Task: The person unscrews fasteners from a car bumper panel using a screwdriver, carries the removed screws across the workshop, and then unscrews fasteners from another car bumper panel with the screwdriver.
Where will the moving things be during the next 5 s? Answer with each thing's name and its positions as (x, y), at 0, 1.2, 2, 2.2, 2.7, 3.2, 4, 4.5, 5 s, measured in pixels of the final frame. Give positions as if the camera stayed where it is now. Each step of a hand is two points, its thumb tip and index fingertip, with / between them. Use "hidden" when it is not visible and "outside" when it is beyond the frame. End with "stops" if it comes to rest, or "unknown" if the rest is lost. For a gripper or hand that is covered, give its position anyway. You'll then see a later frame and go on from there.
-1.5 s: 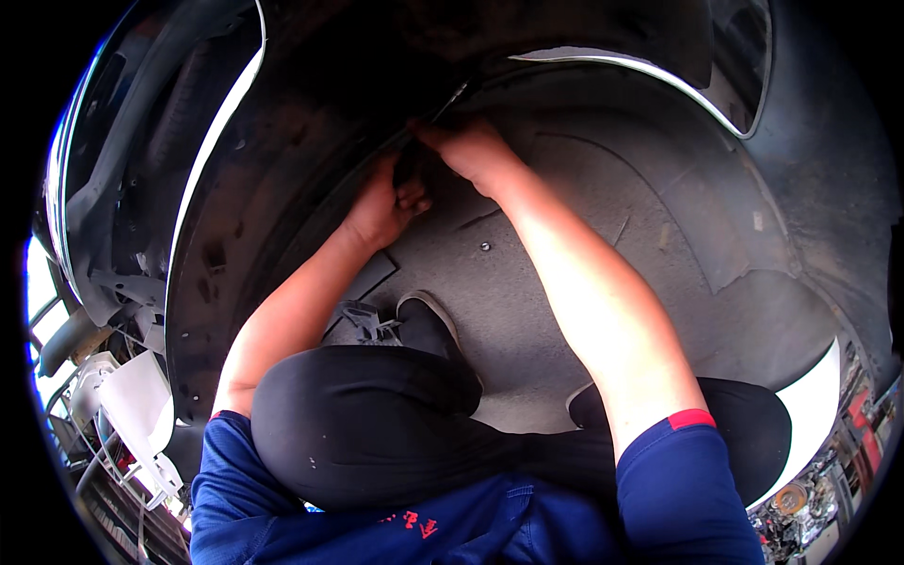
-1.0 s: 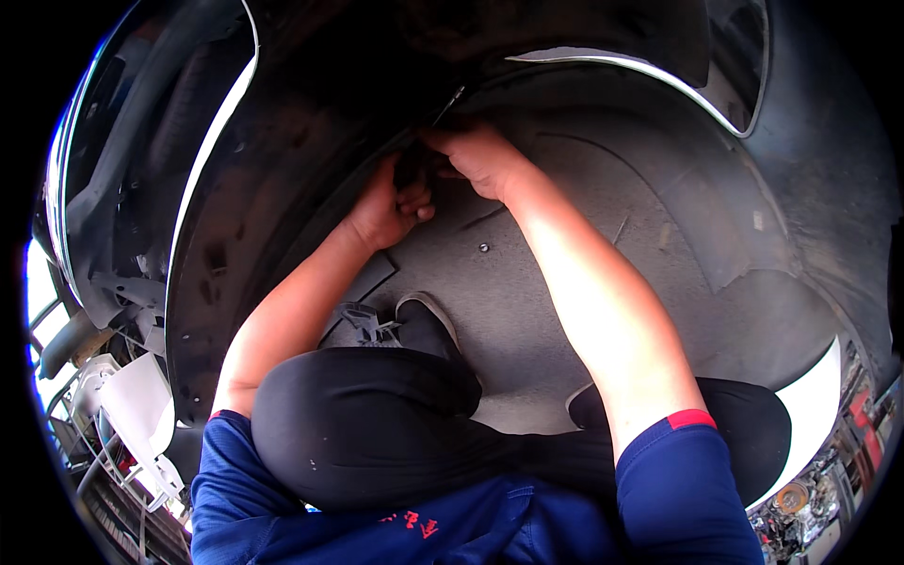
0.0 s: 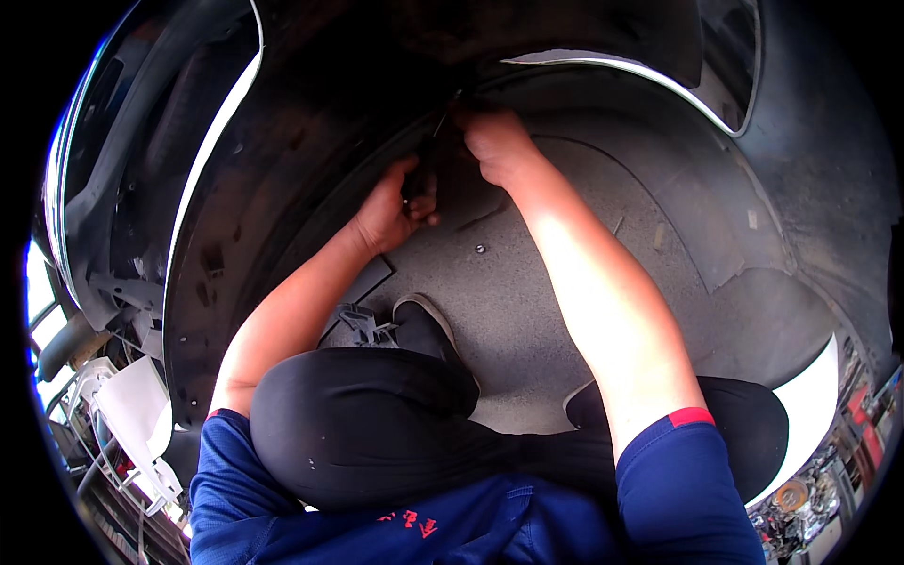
black-handled screwdriver: (429, 145) (436, 154) (442, 162) (464, 205) (291, 443) outside (328, 557) (294, 552) (278, 527)
small dark screws: hidden hidden hidden hidden hidden (298, 544) outside (275, 563) (266, 541)
left hand: (414, 159)/(429, 184) (437, 180)/(444, 203) (440, 201)/(439, 203) (469, 232)/(466, 236) (289, 389)/(300, 405) (296, 546)/(294, 536) outside/(289, 564) (266, 558)/(266, 548) (260, 535)/(253, 523)
right hand: (444, 101)/(441, 111) (455, 74)/(451, 75) (465, 94)/(453, 93) (481, 130)/(472, 134) (260, 470)/(289, 466) outside (329, 563)/(333, 551) (296, 561)/(298, 546) (280, 537)/(283, 521)

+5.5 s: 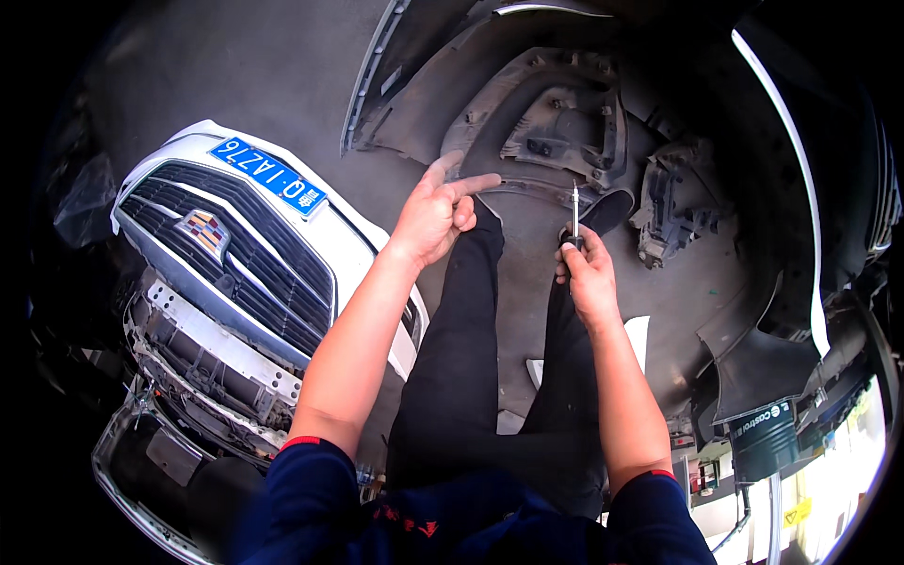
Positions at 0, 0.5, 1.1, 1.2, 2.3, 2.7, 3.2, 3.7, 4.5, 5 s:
black-handled screwdriver: (575, 230) (573, 111) (542, 42) (540, 37) stops
left hand: (459, 193)/(461, 153) (496, 109)/(505, 103) (498, 2)/outside (499, 5)/outside stops
right hand: (566, 244)/(567, 227) (566, 131)/(573, 104) (549, 53)/(550, 41) (549, 47)/(548, 36) (535, 48)/(540, 37) (537, 48)/(541, 38) (538, 46)/(541, 36) (535, 42)/(529, 40) (554, 41)/(540, 41) (556, 43)/(545, 47)

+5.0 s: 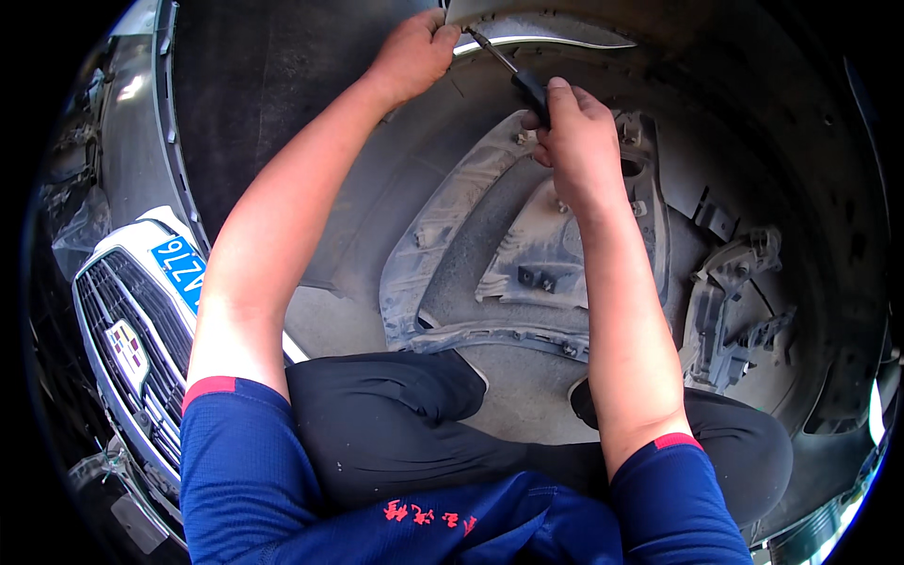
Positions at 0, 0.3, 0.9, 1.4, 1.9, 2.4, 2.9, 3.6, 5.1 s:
black-handled screwdriver: (520, 78) (518, 71) (526, 73) (517, 71) (533, 65) hidden hidden (504, 109) (496, 111)
left hand: (454, 26)/(457, 22) (456, 24)/(456, 24) (458, 25)/(459, 24) (462, 25)/(464, 26) (469, 29)/(470, 27) (476, 28)/(479, 27) (478, 29)/(481, 29) (466, 26)/(473, 24) (457, 27)/(466, 25)
right hand: (553, 84)/(535, 100) (550, 77)/(538, 88) (556, 82)/(549, 91) (530, 69)/(524, 75) (491, 32)/(495, 52) (494, 45)/(514, 58) (493, 33)/(501, 50) (472, 25)/(476, 36) (467, 22)/(475, 33)

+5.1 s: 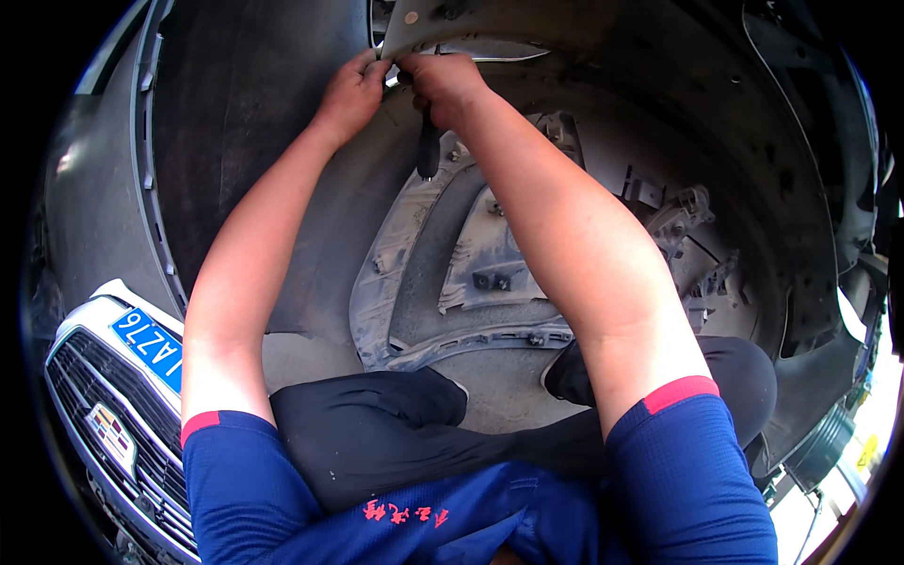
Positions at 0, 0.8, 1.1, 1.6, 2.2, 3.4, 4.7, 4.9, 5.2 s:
black-handled screwdriver: (428, 134) hidden hidden (646, 214) (619, 110) (610, 107) (616, 100) stops
left hand: (384, 60)/(390, 57) (394, 106)/(415, 118) (426, 117)/(452, 140) (451, 132)/(463, 147) (539, 60)/(533, 68) (538, 52)/(529, 57) (540, 57)/(534, 60) (533, 55)/(530, 60) (532, 55)/(528, 59)
right hand: (394, 55)/(402, 64) (416, 148)/(429, 130) (464, 149)/(477, 136) (630, 206)/(621, 207) (631, 120)/(624, 109) (614, 122)/(613, 105) (623, 104)/(614, 97) (626, 99)/(616, 96) (617, 106)/(610, 105)

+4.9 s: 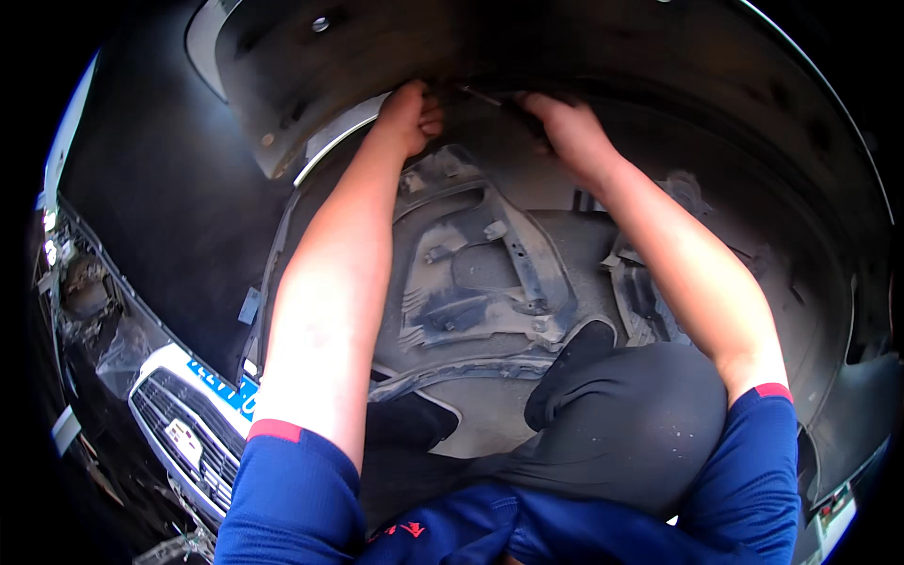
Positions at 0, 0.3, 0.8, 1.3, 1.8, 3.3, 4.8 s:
black-handled screwdriver: (511, 109) (508, 102) (516, 103) (506, 109) (500, 110) (542, 140) (78, 436)
left hand: (426, 84)/(420, 93) (426, 83)/(421, 91) (424, 85)/(417, 94) (416, 83)/(413, 90) (414, 86)/(412, 95) (463, 87)/(477, 102) unknown
right hand: (521, 95)/(514, 95) (512, 109)/(516, 107) (518, 100)/(520, 94) (521, 95)/(510, 100) (514, 103)/(509, 109) (530, 156)/(525, 110) (87, 447)/(91, 446)

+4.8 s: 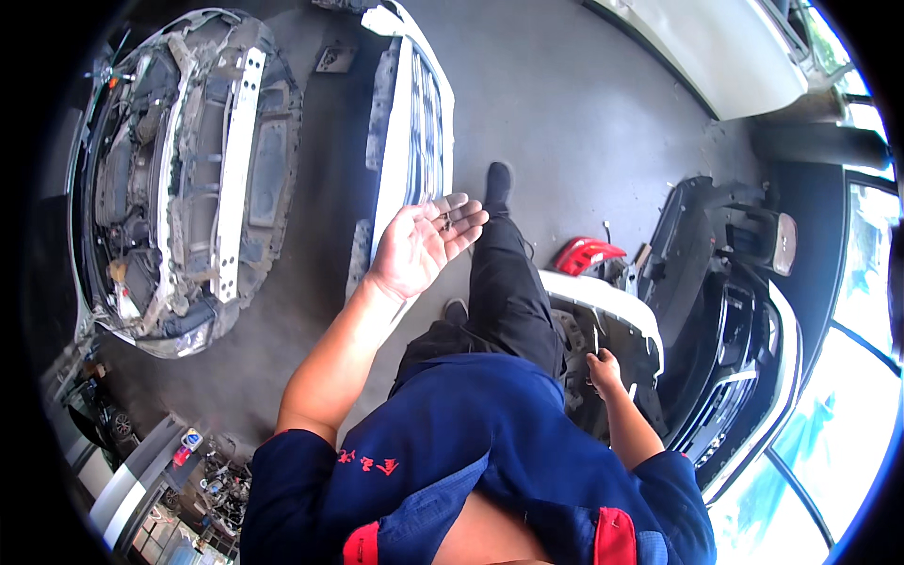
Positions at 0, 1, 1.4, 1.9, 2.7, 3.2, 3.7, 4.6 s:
black-handled screwdriver: (596, 355) outside outside hidden hidden hidden hidden hidden
small dark screws: (446, 220) outside hidden hidden hidden hidden hidden hidden
left hand: (428, 204)/(469, 199) outside unknown
right hand: (589, 353)/(589, 357) outside outside unknown

